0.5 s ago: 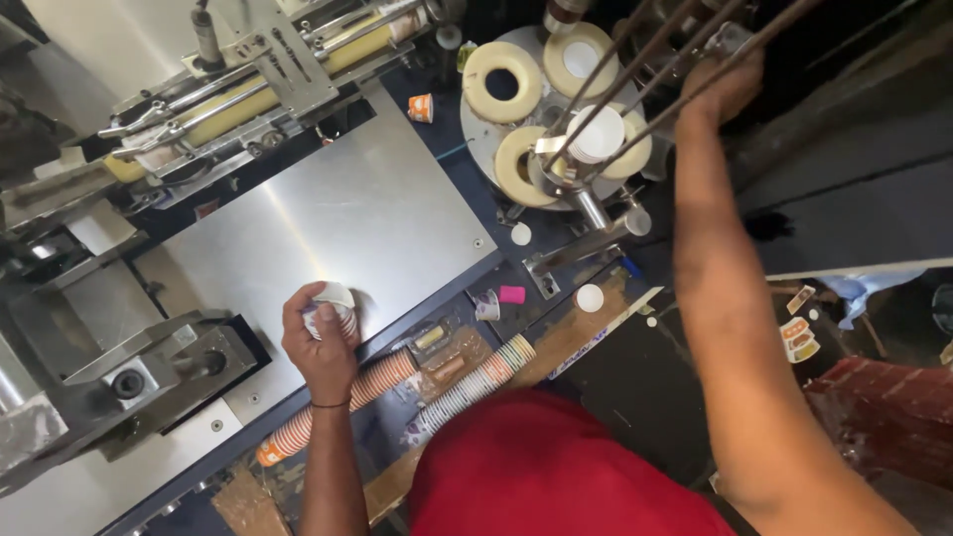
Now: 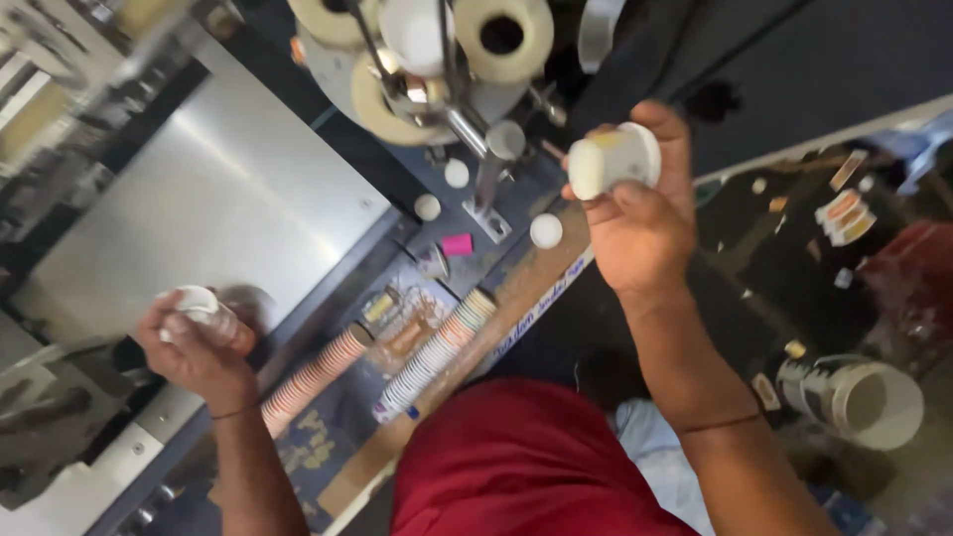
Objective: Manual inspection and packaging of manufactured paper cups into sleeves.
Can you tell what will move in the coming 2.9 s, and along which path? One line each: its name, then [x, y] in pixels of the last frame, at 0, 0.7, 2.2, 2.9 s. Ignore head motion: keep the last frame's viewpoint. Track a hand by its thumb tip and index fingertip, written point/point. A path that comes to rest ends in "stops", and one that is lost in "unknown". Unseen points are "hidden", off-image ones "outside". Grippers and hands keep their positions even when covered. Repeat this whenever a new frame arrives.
short stack of orange and white paper cups: [211, 320] [289, 406] [267, 417] [241, 443]
white paper cup with purple print: [614, 161] [576, 318] [346, 410] [305, 412]
left hand: [176, 319]/[182, 301] [257, 424]/[241, 374] [271, 413]/[234, 396] [238, 455]/[212, 411]
right hand: [629, 182]/[642, 116] [604, 334]/[562, 283] [345, 432]/[297, 365] [304, 442]/[252, 395]

